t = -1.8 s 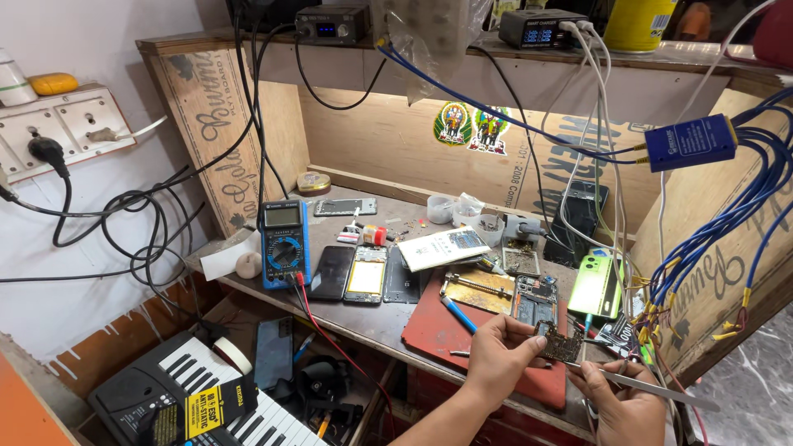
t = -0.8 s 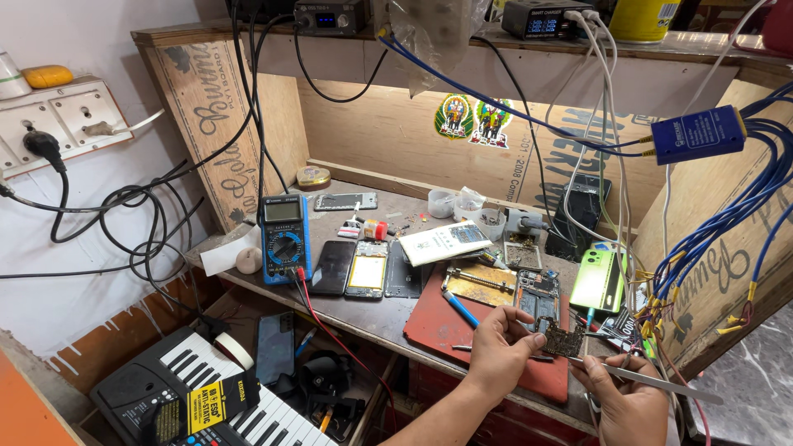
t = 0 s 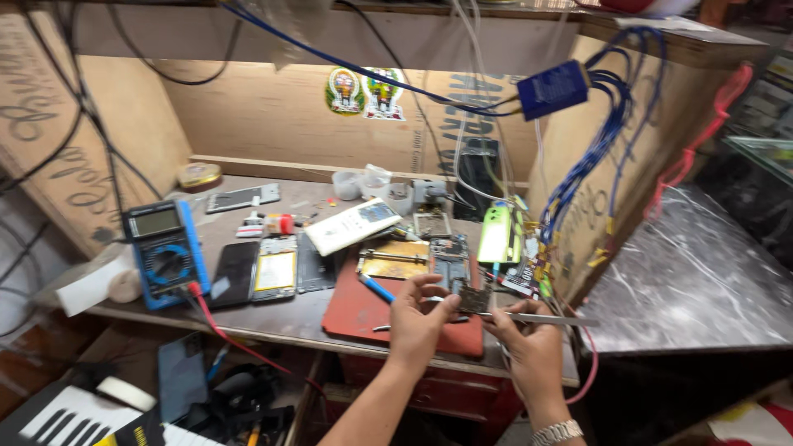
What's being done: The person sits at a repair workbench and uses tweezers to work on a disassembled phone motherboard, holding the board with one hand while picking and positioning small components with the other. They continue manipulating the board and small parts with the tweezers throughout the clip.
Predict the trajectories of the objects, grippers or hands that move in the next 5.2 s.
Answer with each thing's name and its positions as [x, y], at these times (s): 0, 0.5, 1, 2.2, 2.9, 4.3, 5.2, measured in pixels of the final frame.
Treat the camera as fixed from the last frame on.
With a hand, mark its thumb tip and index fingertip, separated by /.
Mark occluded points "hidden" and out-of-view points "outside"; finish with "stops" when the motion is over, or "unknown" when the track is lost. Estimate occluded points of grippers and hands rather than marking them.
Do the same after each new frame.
left hand: [456, 298]/[442, 281] [454, 296]/[430, 293] [455, 294]/[432, 285] [454, 293]/[431, 283] [454, 291]/[431, 280] [462, 305]/[447, 291] [459, 304]/[445, 287]
right hand: [500, 312]/[510, 311] [501, 312]/[513, 312] [502, 309]/[513, 305] [502, 308]/[511, 305] [502, 308]/[510, 305] [500, 317]/[511, 318] [515, 315]/[527, 315]

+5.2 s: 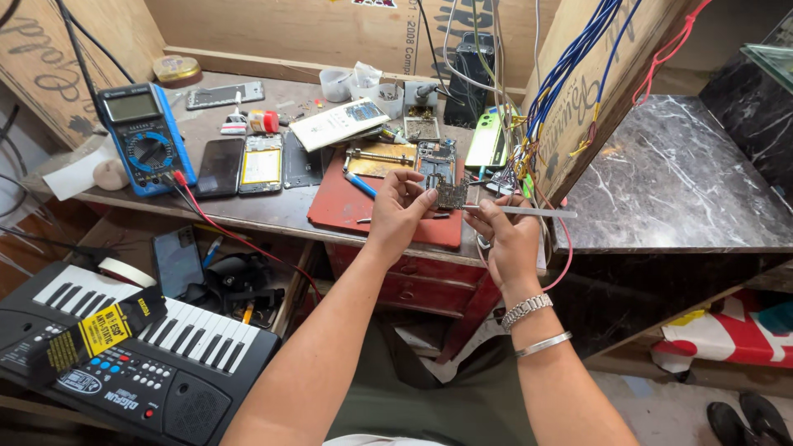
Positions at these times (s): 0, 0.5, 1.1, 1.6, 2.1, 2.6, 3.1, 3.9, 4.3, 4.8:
metal tweezers: [522, 211] [507, 201] [513, 205] stops
left hand: [435, 189]/[424, 174] [433, 189]/[419, 173] [433, 191]/[419, 176] [433, 190]/[420, 176] [433, 189]/[419, 175] [433, 189]/[420, 174] [433, 188]/[419, 173] [434, 190]/[419, 172] [433, 188]/[416, 180] [431, 186]/[412, 187]

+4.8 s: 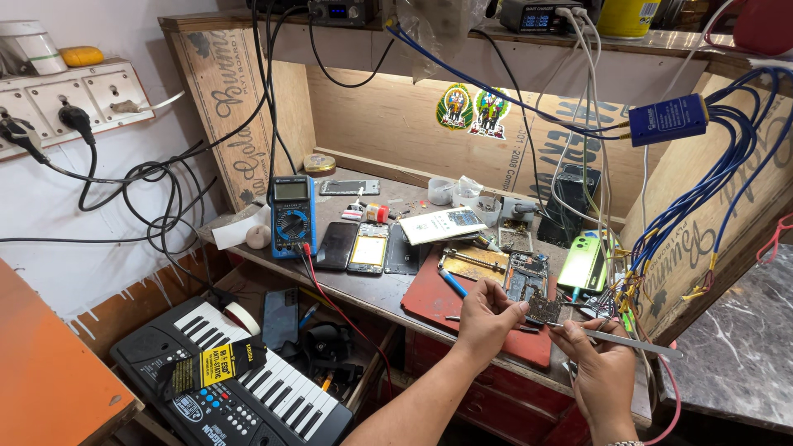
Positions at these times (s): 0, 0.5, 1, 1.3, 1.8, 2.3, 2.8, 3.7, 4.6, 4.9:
metal tweezers: [615, 338] [615, 338] [615, 339] [614, 340] [615, 340] [615, 340] [615, 340] [615, 344] [619, 347] [639, 336]
right hand: [575, 325]/[582, 327] [576, 325]/[581, 328] [575, 326]/[581, 327] [575, 326]/[582, 327] [574, 327]/[582, 328] [574, 326]/[582, 328] [574, 326]/[583, 328] [575, 329]/[591, 331] [581, 331]/[593, 332] [598, 334]/[592, 327]

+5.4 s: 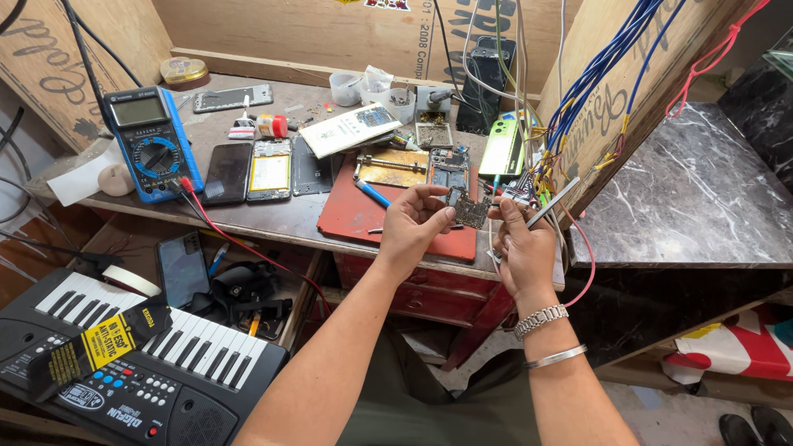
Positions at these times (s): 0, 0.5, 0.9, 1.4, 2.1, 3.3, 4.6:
phone motherboard: [468, 211] [474, 212] [470, 212] [461, 201] [462, 206] [394, 172] [385, 173]
metal tweezers: [548, 207] [554, 209] [556, 209] [557, 212] [545, 372] [517, 359] [517, 365]
left hand: [451, 211]/[447, 192] [457, 217]/[457, 197] [454, 213]/[452, 196] [442, 202]/[440, 187] [443, 207]/[441, 191] [387, 168]/[378, 150] [497, 256]/[493, 253]
right hand: [508, 203]/[498, 201] [518, 203]/[508, 204] [520, 206]/[510, 206] [527, 205]/[526, 213] [542, 383]/[535, 355] [519, 371]/[509, 355] [520, 376]/[509, 362]

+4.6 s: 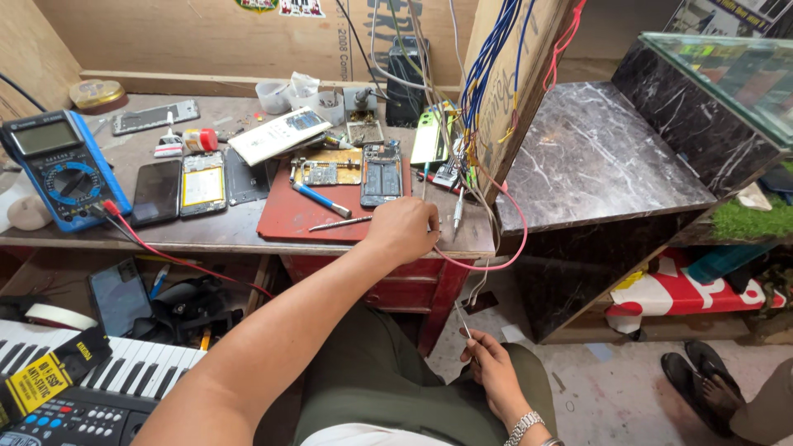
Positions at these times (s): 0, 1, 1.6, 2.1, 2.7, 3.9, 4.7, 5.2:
metal tweezers: [468, 333] [429, 246] [393, 180] [406, 180] [407, 178] [402, 189] stops
left hand: [432, 234]/[429, 232] [363, 225]/[367, 218] [362, 219]/[356, 213] [359, 223]/[345, 203] [361, 221]/[342, 194] [357, 223]/[347, 202] [359, 226]/[348, 203] [350, 227]/[346, 202]
right hand: [472, 342]/[462, 332] [436, 269]/[426, 252] [395, 189]/[394, 180] [392, 189]/[401, 172] [391, 190]/[400, 174] [384, 204]/[386, 184] [378, 211]/[377, 195] [378, 207]/[379, 196]

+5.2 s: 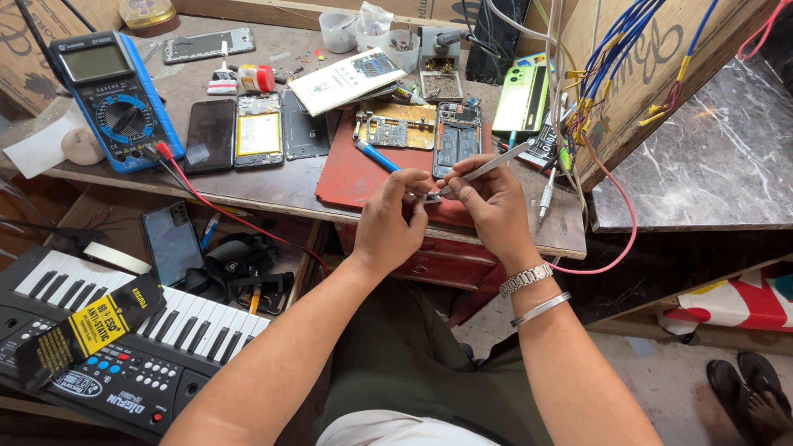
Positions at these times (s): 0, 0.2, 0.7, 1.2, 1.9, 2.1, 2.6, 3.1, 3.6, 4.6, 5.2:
small metal shield piece: [432, 197] [431, 197] [433, 195] [434, 193] [432, 192] [431, 194] [433, 193] [439, 186] stops
left hand: [421, 202]/[422, 174] [421, 200]/[421, 174] [426, 205]/[424, 176] [425, 199]/[417, 165] [423, 195]/[410, 160] [423, 195]/[409, 160] [424, 197]/[409, 164] [428, 197]/[414, 172] [432, 194]/[416, 168] [430, 191]/[414, 166] [427, 188]/[404, 155]
right hand: [456, 182]/[459, 170] [456, 181]/[459, 167] [459, 178]/[462, 164] [462, 177]/[465, 165] [460, 181]/[462, 173] [459, 182]/[462, 173] [457, 183]/[462, 175] [466, 172]/[473, 160] [475, 168]/[480, 161] [476, 167]/[484, 154] [476, 168]/[487, 155]

